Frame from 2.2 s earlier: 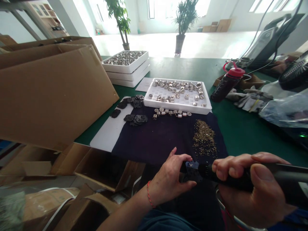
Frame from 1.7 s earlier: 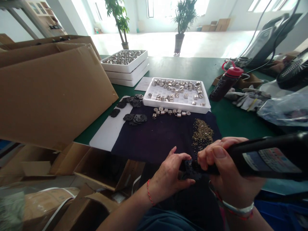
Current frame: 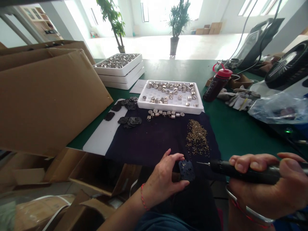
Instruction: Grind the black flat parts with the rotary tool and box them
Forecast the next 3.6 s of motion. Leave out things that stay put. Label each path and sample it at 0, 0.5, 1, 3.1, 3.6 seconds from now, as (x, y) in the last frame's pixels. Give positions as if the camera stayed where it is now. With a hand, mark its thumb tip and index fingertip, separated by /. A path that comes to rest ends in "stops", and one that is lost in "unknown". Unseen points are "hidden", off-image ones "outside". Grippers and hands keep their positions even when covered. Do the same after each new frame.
black electric rotary tool: hidden (239, 161) (238, 161) (238, 149) (237, 149)

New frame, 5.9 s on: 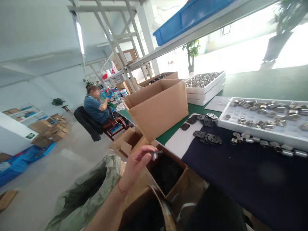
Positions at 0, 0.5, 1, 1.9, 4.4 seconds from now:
left hand: (152, 155)/(154, 154) (148, 94)/(145, 102) (240, 141)/(235, 138) outside (206, 169)/(219, 151)

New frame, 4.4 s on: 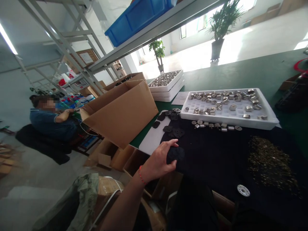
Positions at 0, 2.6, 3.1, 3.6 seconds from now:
black flat plastic part: (176, 155) (242, 208) (248, 226) (247, 215)
left hand: (172, 161)/(178, 142) outside/(243, 192) outside/(246, 197) (239, 230)/(252, 186)

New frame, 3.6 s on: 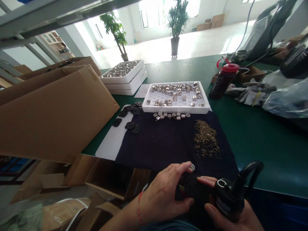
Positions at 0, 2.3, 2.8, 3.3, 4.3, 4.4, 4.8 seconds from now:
black electric rotary tool: (227, 199) (297, 170) (305, 170) (278, 149) (262, 161) (260, 159) (259, 158)
black flat plastic part: (193, 187) (195, 174) stops
left hand: (188, 201)/(194, 164) (188, 186)/(194, 158) (187, 183)/(194, 157) (189, 185)/(194, 159) stops
right hand: (204, 200)/(199, 181) (279, 151)/(284, 147) (292, 157)/(301, 139) (252, 136)/(258, 127) (287, 147)/(265, 135) (283, 147)/(260, 136) (277, 146)/(254, 138)

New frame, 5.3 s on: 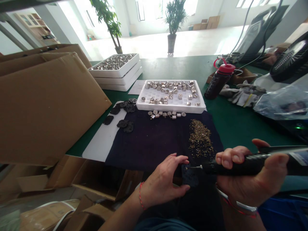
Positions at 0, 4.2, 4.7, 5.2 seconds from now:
black electric rotary tool: (256, 164) (284, 165) (293, 168) outside
black flat plastic part: (190, 175) hidden hidden (182, 163)
right hand: (281, 153)/(255, 142) (299, 159)/(264, 150) (303, 160)/(269, 151) outside

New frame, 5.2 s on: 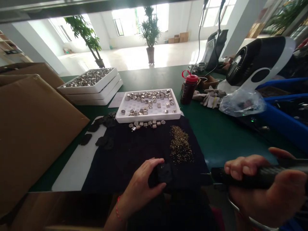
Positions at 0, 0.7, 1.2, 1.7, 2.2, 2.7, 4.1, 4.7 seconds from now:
black electric rotary tool: (265, 178) (248, 160) (244, 159) (221, 168) (196, 170) (195, 170) (180, 163) (191, 169)
left hand: (161, 182)/(164, 162) (160, 182)/(164, 162) (160, 183)/(164, 162) (163, 186)/(164, 159) (168, 190)/(165, 160) (168, 191)/(165, 160) (170, 192)/(166, 165) (170, 192)/(167, 169)
right hand: (289, 167)/(270, 150) (242, 148)/(240, 139) (239, 147)/(238, 139) (246, 159)/(235, 142) (204, 166)/(201, 146) (206, 170)/(203, 148) (167, 158)/(177, 149) (193, 162)/(197, 149)

